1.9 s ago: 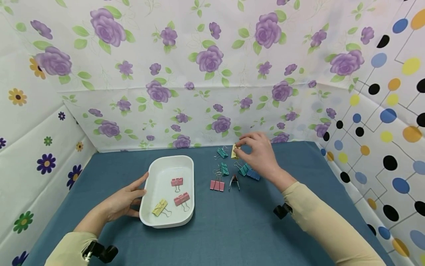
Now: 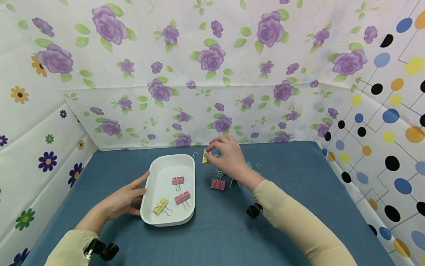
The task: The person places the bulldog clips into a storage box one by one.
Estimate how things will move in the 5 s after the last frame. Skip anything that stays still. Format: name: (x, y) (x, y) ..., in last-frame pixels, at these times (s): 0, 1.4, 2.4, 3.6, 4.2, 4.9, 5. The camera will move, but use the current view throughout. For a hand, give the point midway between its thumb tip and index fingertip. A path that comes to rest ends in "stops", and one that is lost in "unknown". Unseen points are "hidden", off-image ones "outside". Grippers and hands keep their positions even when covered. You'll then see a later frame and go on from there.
yellow bulldog clip: (206, 157) (189, 166) (188, 186) stops
right hand: (204, 153) (185, 161) (183, 166) (192, 160) (199, 157) (211, 154) (213, 154)

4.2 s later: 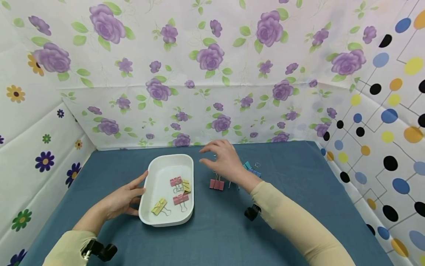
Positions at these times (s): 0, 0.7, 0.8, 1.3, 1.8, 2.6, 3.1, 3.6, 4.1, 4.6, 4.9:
right hand: (198, 157) (210, 154) (212, 153) (221, 151) (231, 148) (245, 147) (251, 148) (255, 149) (258, 149) (258, 154) (256, 159)

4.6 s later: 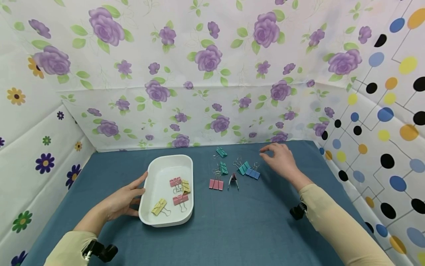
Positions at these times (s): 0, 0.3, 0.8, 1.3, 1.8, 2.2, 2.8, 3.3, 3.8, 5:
blue bulldog clip: (253, 174) (253, 174) (253, 174) (253, 174) (253, 173) (254, 174) (257, 173) (257, 170) (258, 167) (258, 158)
right hand: (256, 154) (255, 159) (255, 163) (255, 163) (255, 164) (255, 165) (258, 163) (258, 161) (259, 157) (261, 150)

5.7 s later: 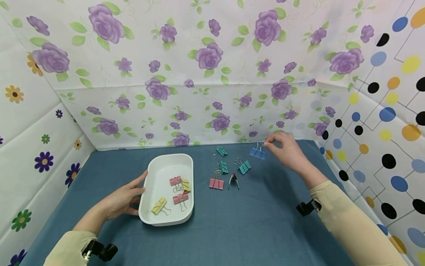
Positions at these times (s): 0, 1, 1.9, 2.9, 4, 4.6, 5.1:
blue bulldog clip: (258, 154) (251, 146) (234, 149) (222, 153) (209, 157) (197, 162) (191, 168)
right hand: (261, 145) (255, 138) (238, 141) (226, 145) (212, 148) (201, 154) (193, 159)

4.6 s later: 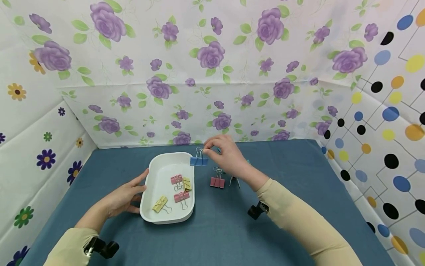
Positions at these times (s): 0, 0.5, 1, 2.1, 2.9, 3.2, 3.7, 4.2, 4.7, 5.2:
blue bulldog clip: (199, 161) (192, 167) (186, 174) (178, 189) (174, 214) stops
right hand: (202, 153) (195, 158) (188, 165) (179, 180) (177, 181) (179, 178) (186, 169) (199, 161) (213, 154) (226, 144)

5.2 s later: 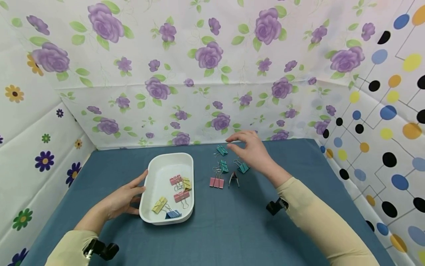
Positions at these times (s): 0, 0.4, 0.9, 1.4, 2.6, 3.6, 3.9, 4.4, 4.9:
right hand: (224, 144) (230, 142) (233, 141) (235, 143) (238, 147) (238, 152) stops

